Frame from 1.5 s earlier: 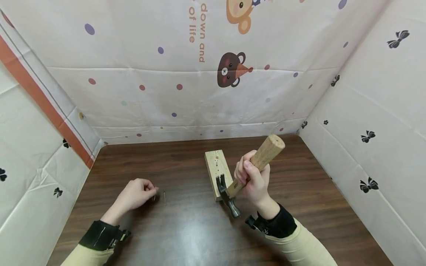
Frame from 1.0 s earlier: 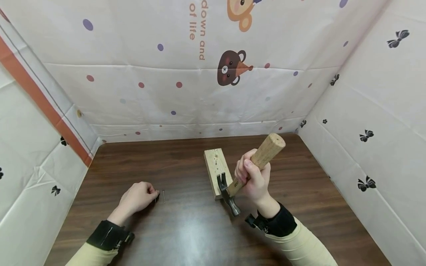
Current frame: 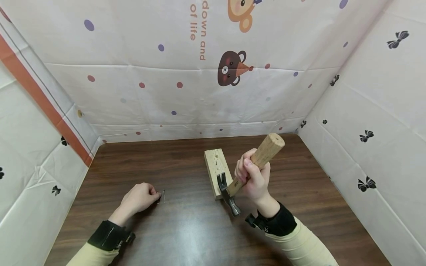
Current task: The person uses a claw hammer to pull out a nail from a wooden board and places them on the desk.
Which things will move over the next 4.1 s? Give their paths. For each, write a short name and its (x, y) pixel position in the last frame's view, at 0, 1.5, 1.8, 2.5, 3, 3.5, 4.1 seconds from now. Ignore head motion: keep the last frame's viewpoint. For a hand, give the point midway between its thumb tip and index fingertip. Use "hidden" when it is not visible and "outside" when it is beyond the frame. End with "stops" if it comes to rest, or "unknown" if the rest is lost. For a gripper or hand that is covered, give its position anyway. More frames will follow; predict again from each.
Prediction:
claw hammer with wooden handle: (248, 173) (231, 148) (227, 148) (220, 142) (220, 140) (220, 140) (227, 147)
left hand: (156, 200) (208, 149) (211, 148) (213, 152) stops
right hand: (247, 164) (225, 125) (219, 124) (210, 118) (211, 116) (211, 117) (220, 128)

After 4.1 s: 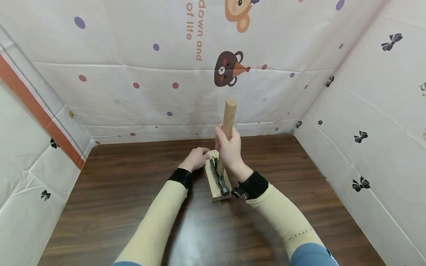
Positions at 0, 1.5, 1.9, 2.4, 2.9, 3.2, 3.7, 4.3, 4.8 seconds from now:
claw hammer with wooden handle: (224, 149) (245, 171) (244, 169) (252, 167) (257, 173) (256, 174) (249, 177) stops
thin metal nail: hidden hidden hidden hidden (216, 176) (214, 177) (207, 173) (144, 168) (146, 200)
left hand: (211, 154) (210, 153) (212, 149) (214, 166) (211, 181) (211, 183) (207, 171) (146, 175) (144, 208)
right hand: (217, 130) (241, 165) (241, 163) (250, 161) (255, 166) (255, 167) (246, 171) stops

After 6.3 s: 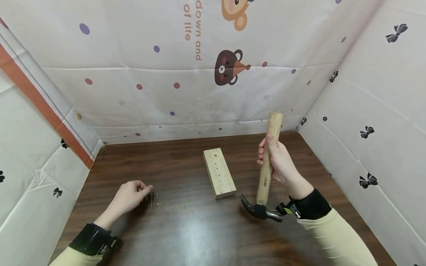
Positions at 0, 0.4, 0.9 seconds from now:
claw hammer with wooden handle: (267, 167) (279, 175) (280, 179)
left hand: (149, 192) (144, 180) (147, 183)
right hand: (267, 140) (273, 148) (272, 152)

